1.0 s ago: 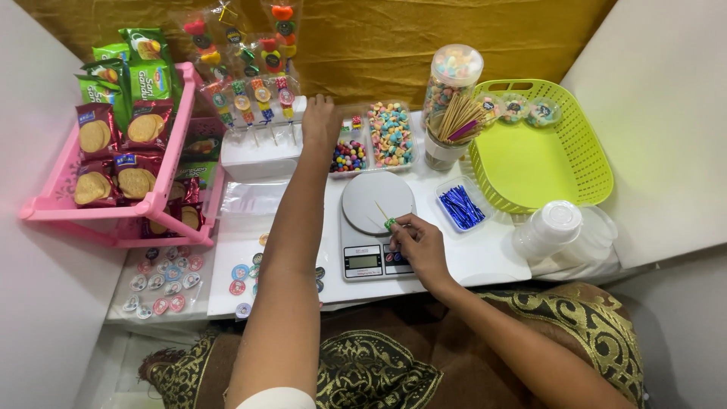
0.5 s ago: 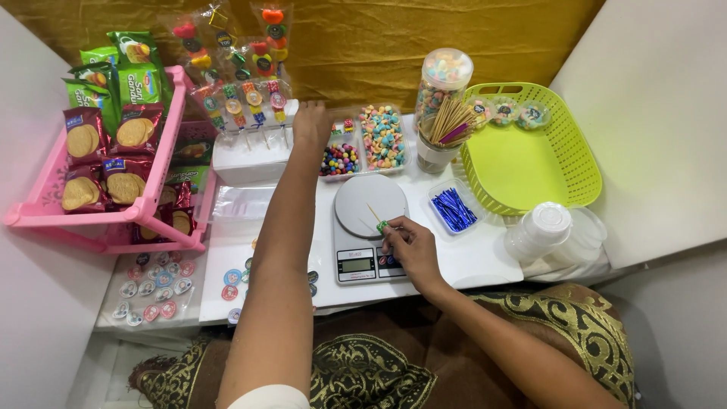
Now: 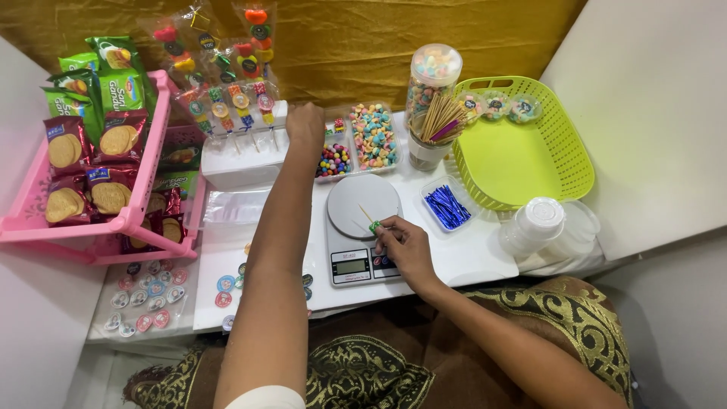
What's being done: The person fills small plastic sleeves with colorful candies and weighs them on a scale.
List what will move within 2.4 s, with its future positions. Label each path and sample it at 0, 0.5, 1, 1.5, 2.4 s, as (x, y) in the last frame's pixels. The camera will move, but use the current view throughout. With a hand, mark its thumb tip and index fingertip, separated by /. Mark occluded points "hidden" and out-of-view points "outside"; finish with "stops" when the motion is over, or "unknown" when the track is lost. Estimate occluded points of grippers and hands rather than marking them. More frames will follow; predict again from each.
wooden skewer with green candy: (374, 226) (373, 224) (371, 234) (374, 241) (377, 240)
small pink candy: hidden hidden (350, 208) (353, 215) (372, 230)
left hand: (307, 125)/(311, 124) (315, 112)/(318, 107) (343, 209)/(352, 198) (345, 215)/(354, 203) (371, 232)/(376, 221)
right hand: (378, 228)/(371, 231) (378, 228)/(370, 230) (378, 234)/(372, 239) stops

